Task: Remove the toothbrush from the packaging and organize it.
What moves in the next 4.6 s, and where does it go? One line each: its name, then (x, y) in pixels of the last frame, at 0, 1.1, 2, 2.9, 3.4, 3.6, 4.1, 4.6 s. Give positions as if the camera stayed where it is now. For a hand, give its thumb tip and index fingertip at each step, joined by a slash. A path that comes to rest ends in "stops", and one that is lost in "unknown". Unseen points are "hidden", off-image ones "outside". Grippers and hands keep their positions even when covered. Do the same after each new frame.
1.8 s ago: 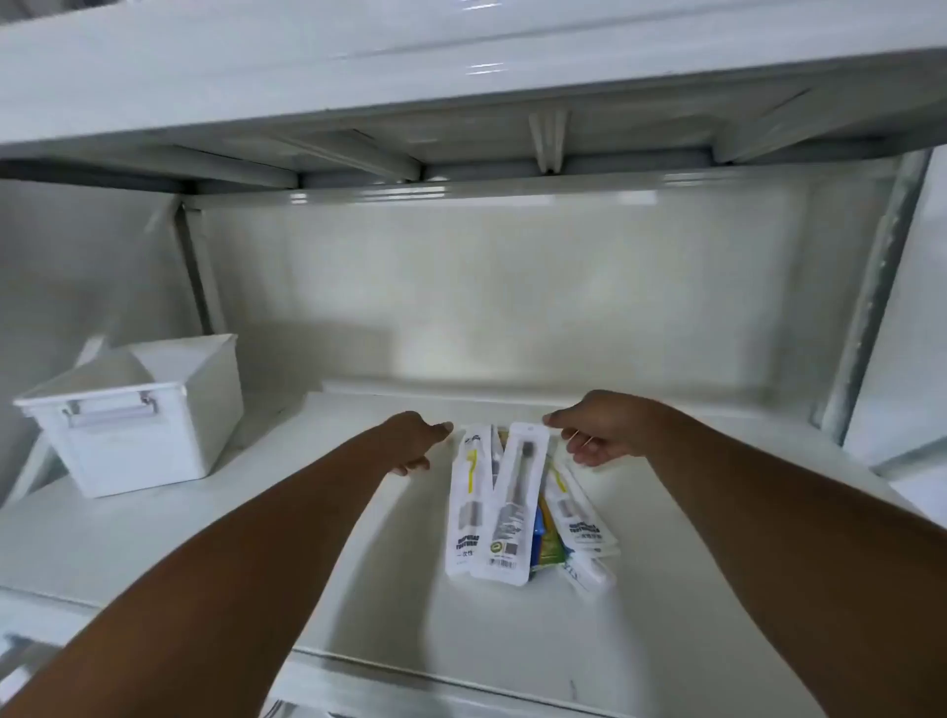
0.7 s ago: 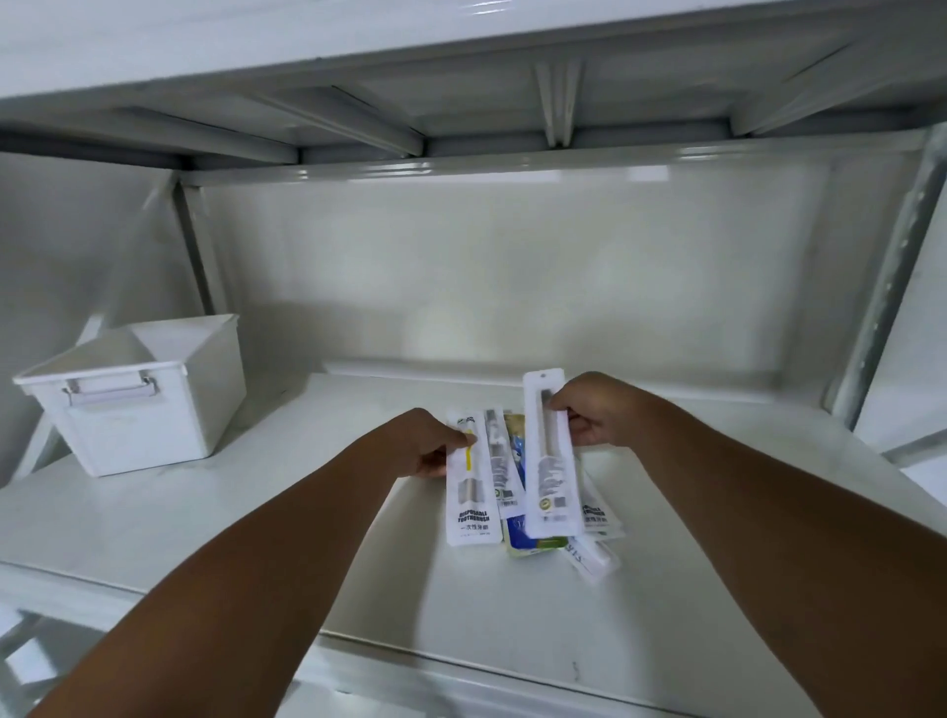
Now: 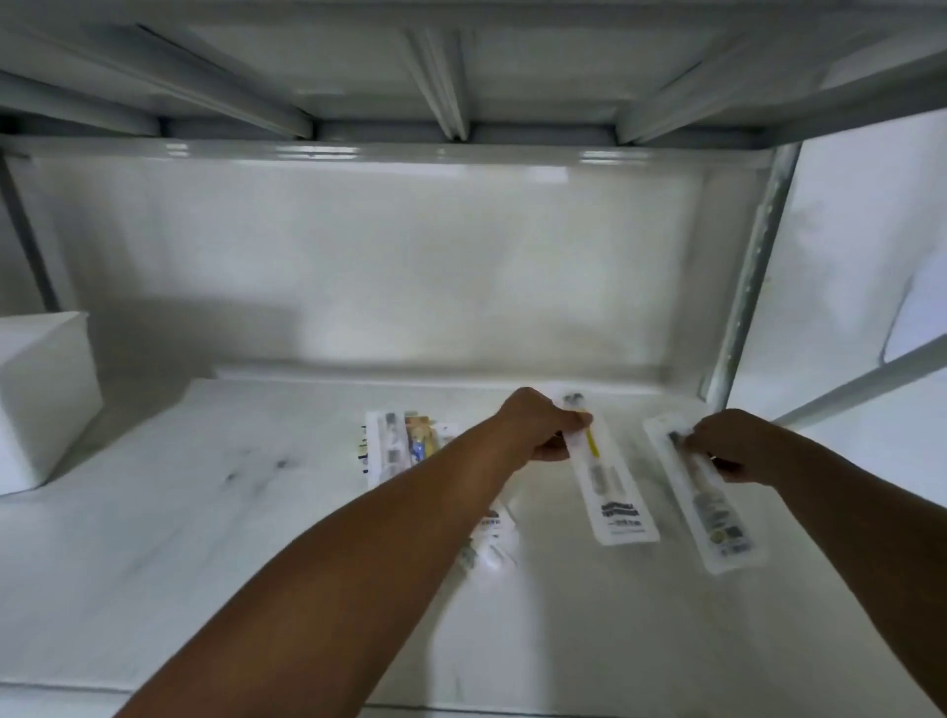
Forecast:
white packet with grey toothbrush: (703, 493) (685, 470) (685, 470) hidden hidden hidden hidden hidden
white packet with yellow toothbrush: (604, 469) hidden (665, 548) stops
white printed toothbrush packet: (389, 449) (378, 479) (458, 395) (662, 505) (645, 465) stops
white packet with yellow toothbrush: (491, 518) (470, 476) (682, 436) (728, 511) (693, 473) stops
blue and gold children's toothbrush pack: (422, 440) (422, 440) (422, 440) (422, 440) (422, 440) (422, 440) (434, 494) (526, 431)
cream toothbrush pack with blue stripes: hidden hidden (380, 486) (380, 486) (380, 486) (380, 486) (379, 488) (454, 430)
left hand: (590, 423)/(575, 425) (401, 442)/(363, 448) (478, 369)/(443, 379) (667, 474)/(617, 449) (514, 407)/(497, 398) (371, 419)/(340, 415) (368, 460)/(363, 472) (441, 401)/(438, 410)
right hand: (681, 447)/(700, 453) (449, 473)/(476, 461) (651, 430)/(678, 421) (701, 504)/(725, 497) (595, 404)/(631, 405) (446, 418)/(482, 431) (406, 468)/(434, 464) (505, 410)/(521, 410)

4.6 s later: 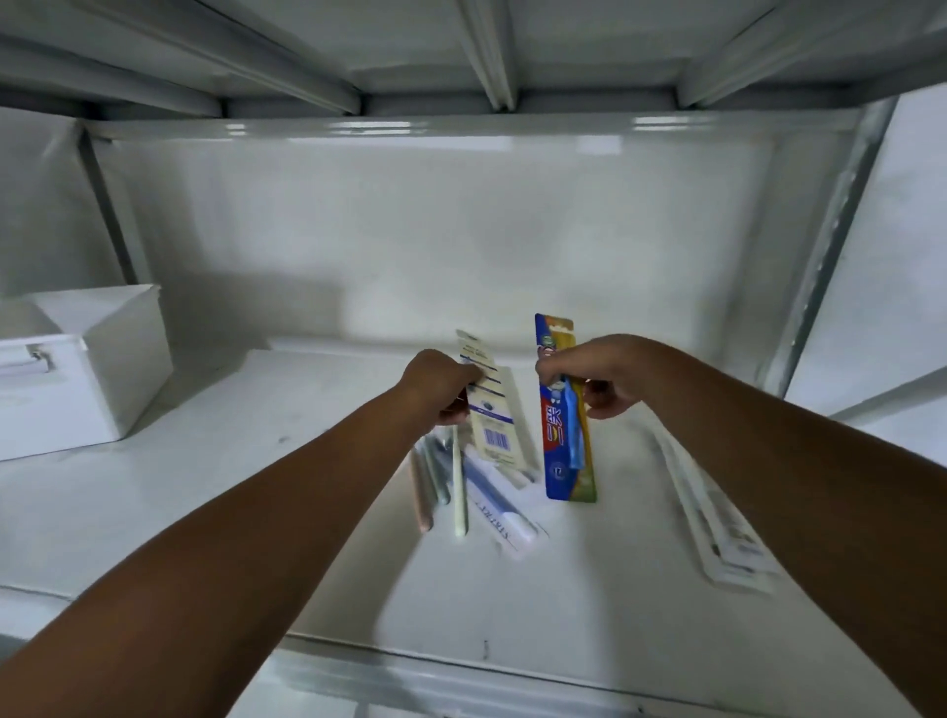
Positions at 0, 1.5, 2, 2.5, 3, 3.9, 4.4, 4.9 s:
blue and gold children's toothbrush pack: (564, 409) hidden (646, 503) stops
cream toothbrush pack with blue stripes: (490, 403) (588, 484) stops
short white toothbrush packet: (514, 478) (514, 478) (482, 456) (504, 439) (525, 433) (599, 415) (603, 419) (585, 422)
pair of pink and teal toothbrushes: (428, 481) (428, 481) (428, 481) (374, 487) (366, 465) (380, 454) stops
left hand: (479, 376)/(476, 385) (439, 418)/(391, 409) (441, 443)/(387, 425) (400, 449)/(378, 430) (368, 437)/(365, 424) (489, 453)/(486, 430) (500, 499)/(523, 492) (480, 512)/(508, 482)
right hand: (543, 388)/(560, 389) (474, 460)/(509, 447) (453, 458)/(473, 455) (478, 439)/(502, 424) (497, 431)/(520, 419) (571, 409)/(593, 410) (573, 410)/(595, 409) (555, 414)/(579, 414)

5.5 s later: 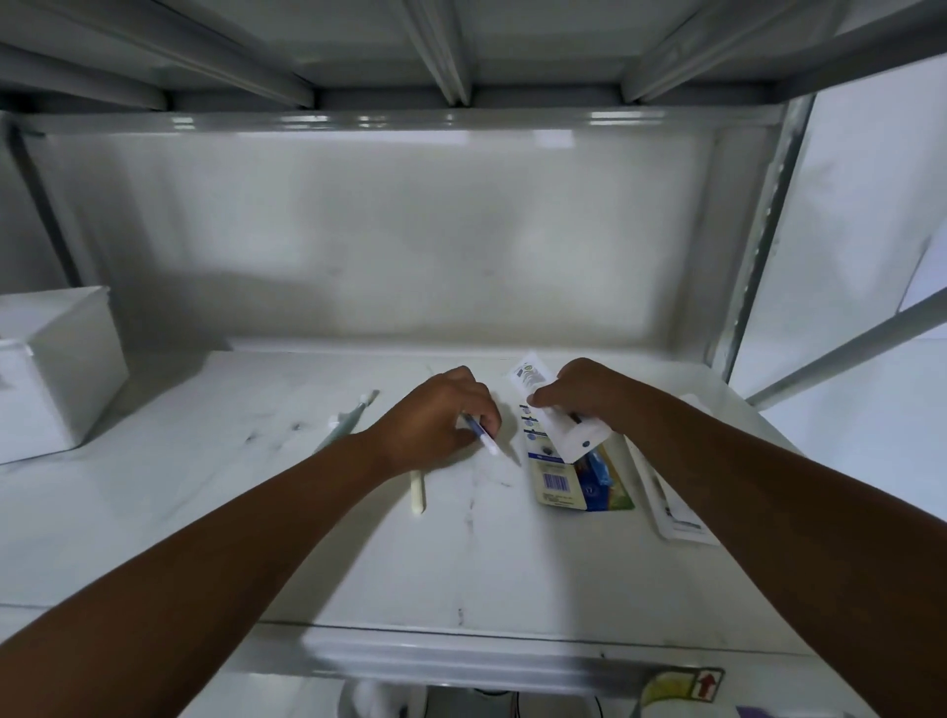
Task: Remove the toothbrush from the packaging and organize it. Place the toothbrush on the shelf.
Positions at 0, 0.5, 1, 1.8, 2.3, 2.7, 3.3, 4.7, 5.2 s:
short white toothbrush packet: (558, 407) (637, 391) (594, 433) (670, 436) (651, 412) stops
slim white and blue toothbrush pack: (476, 425) (575, 412) (561, 444) (561, 437) (576, 441) (554, 444) stops
pair of pink and teal toothbrushes: (345, 426) (345, 426) (345, 426) (345, 426) (345, 426) (345, 426) (312, 455) (380, 384) (426, 381)
pale yellow-green toothbrush: (417, 477) (417, 477) (417, 477) (417, 477) (417, 477) (417, 477) (416, 464) (481, 381) (503, 411)
left hand: (473, 433)/(492, 436) (548, 406)/(567, 403) (535, 447)/(564, 445) (526, 437)/(553, 429) (551, 433)/(553, 428) (425, 397)/(398, 387) (324, 443)/(306, 456) (394, 389)/(390, 402) (482, 374)/(477, 392)
right hand: (528, 400)/(553, 402) (606, 375)/(626, 387) (586, 419)/(606, 430) (657, 416)/(684, 413) (558, 422)/(579, 421) (523, 391)/(546, 397) (422, 443)/(430, 442) (481, 375)/(472, 379) (533, 385)/(530, 403)

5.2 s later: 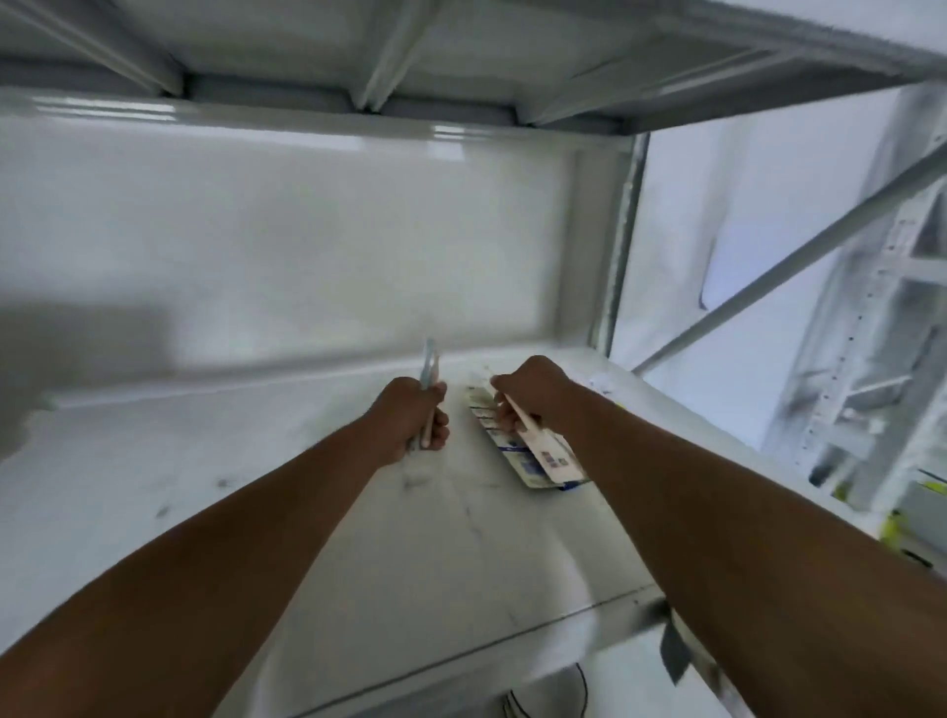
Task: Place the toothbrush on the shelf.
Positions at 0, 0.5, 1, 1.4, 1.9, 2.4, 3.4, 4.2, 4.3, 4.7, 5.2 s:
pair of pink and teal toothbrushes: (426, 397) (663, 409) (892, 525) outside outside outside outside outside outside outside outside
pale yellow-green toothbrush: (518, 412) (765, 440) outside outside outside outside outside outside outside outside outside
left hand: (444, 383)/(442, 402) (695, 400)/(690, 418) outside/(944, 543) outside outside outside outside outside outside outside outside
right hand: (496, 385)/(498, 402) (751, 425)/(746, 445) outside outside outside outside outside outside outside outside outside

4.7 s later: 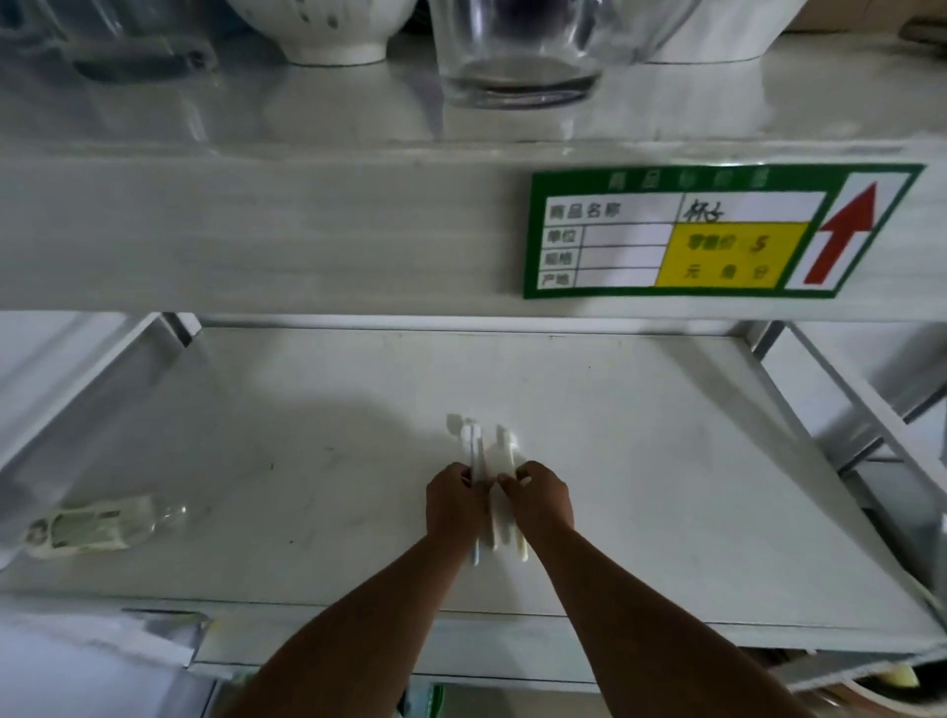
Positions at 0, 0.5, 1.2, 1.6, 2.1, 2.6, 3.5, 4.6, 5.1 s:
left hand: (486, 478)/(480, 488) (463, 475)/(471, 478) (368, 413)/(338, 381) (118, 543)/(39, 535) outside unknown
right hand: (505, 477)/(511, 486) (503, 471)/(508, 480) (456, 376)/(478, 350) (283, 436)/(293, 401) outside unknown

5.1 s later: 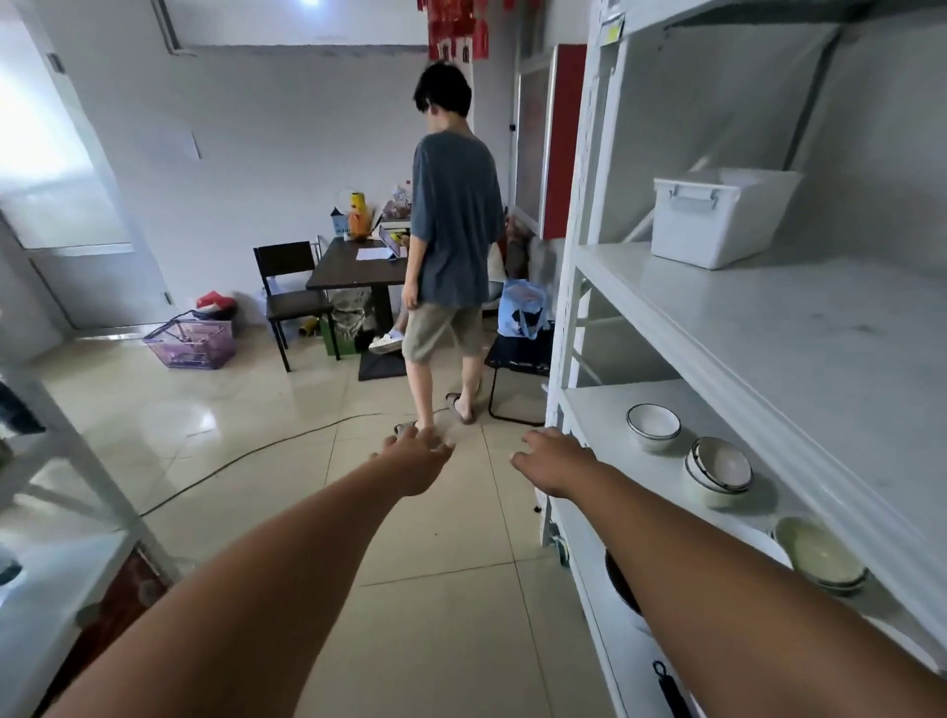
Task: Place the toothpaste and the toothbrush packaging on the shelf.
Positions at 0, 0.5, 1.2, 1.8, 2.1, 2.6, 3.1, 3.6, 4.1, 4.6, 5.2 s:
left hand: (446, 444)/(430, 428) (483, 340)/(473, 330) (880, 308)/(862, 317) outside outside outside outside outside outside outside unknown
right hand: (514, 454)/(525, 439) (518, 329)/(531, 309) outside outside outside outside outside outside outside outside unknown

